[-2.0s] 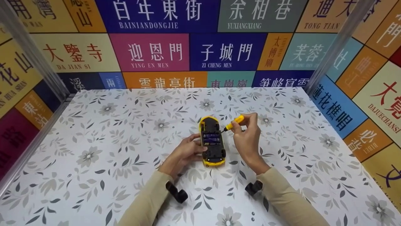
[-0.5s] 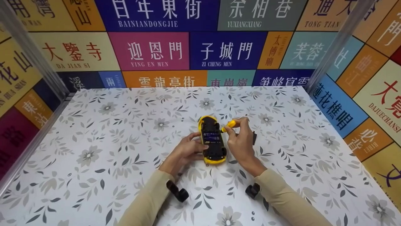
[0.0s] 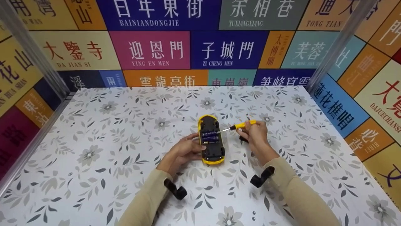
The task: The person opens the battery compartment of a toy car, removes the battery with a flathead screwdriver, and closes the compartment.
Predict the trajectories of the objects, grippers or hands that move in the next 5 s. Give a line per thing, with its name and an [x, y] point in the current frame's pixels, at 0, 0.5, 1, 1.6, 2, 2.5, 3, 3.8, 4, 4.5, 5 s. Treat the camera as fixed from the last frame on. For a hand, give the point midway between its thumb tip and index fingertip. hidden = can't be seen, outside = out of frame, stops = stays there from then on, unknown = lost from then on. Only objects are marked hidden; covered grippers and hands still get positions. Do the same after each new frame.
yellow-handled screwdriver: [239, 126] [237, 125] [239, 123] [239, 124] [237, 125] [233, 124] [237, 124] [235, 125] [235, 125] [232, 125] [229, 124]
right hand: [249, 118] [249, 115] [251, 113] [251, 115] [246, 117] [239, 117] [245, 116] [243, 117] [242, 117] [237, 118] [233, 119]

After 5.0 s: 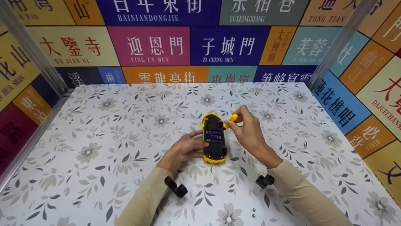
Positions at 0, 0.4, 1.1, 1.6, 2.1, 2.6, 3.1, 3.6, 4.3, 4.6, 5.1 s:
yellow-handled screwdriver: [229, 122] [237, 122] [240, 124] [237, 124] [241, 128] [239, 124] [234, 122] [240, 127] [241, 123] [238, 123] [234, 126]
right hand: [233, 116] [245, 114] [250, 116] [246, 115] [254, 122] [251, 116] [243, 114] [253, 120] [251, 114] [247, 116] [240, 120]

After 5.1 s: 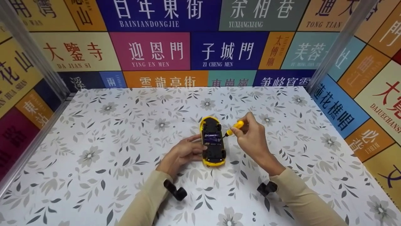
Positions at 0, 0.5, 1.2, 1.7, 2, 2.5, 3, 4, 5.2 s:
yellow-handled screwdriver: [233, 129] [241, 133] [242, 130] [236, 132] [235, 132] [239, 135] [240, 132] [253, 116] [277, 129]
right hand: [239, 123] [253, 125] [252, 120] [244, 123] [243, 124] [253, 125] [253, 121] [264, 103] [284, 114]

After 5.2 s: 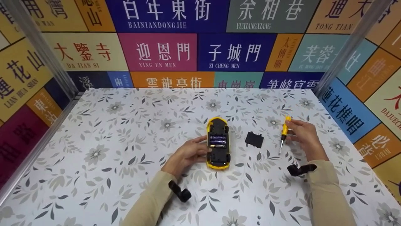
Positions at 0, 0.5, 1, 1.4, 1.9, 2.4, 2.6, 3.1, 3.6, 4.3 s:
yellow toy car: [218, 143] [218, 143] [218, 143] [218, 144] [214, 134] [218, 134] [220, 135] [227, 142] [230, 140] [236, 127]
purple battery: [218, 137] [217, 137] [218, 138] [219, 138] [214, 128] [218, 127] [222, 129] [229, 135] [234, 133] [240, 123]
purple battery: [218, 141] [217, 141] [218, 142] [218, 142] [214, 132] [218, 131] [221, 133] [228, 139] [231, 136] [236, 125]
left hand: [214, 140] [214, 140] [214, 140] [215, 140] [211, 132] [213, 129] [215, 130] [222, 137] [216, 130] [213, 126]
right hand: [290, 117] [289, 125] [293, 125] [293, 125] [284, 115] [258, 117] [250, 119] [246, 120] [253, 120] [263, 116]

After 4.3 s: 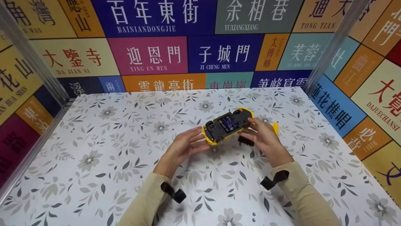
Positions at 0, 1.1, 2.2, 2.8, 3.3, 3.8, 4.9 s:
yellow toy car: [228, 126] [218, 126] [221, 135] [220, 138] [219, 141] [219, 141] [220, 147]
purple battery: [232, 122] [222, 122] [227, 133] [225, 136] [225, 140] stops
purple battery: [228, 124] [218, 124] [223, 133] [221, 137] [221, 140] [220, 140] [220, 145]
left hand: [206, 126] [199, 128] [204, 131] [203, 133] [203, 135] [202, 135] [202, 139]
right hand: [254, 115] [247, 115] [232, 130] [231, 130] [232, 132] [229, 136] [232, 133]

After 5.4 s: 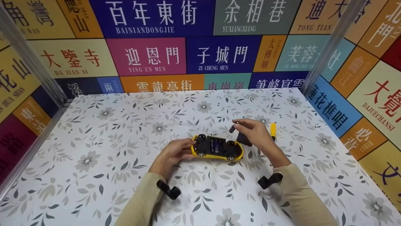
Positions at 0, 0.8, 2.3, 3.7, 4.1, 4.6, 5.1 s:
purple battery: [233, 128] [258, 126] [257, 144] stops
right hand: [238, 120] [260, 119] [256, 130] [222, 136] [221, 142] stops

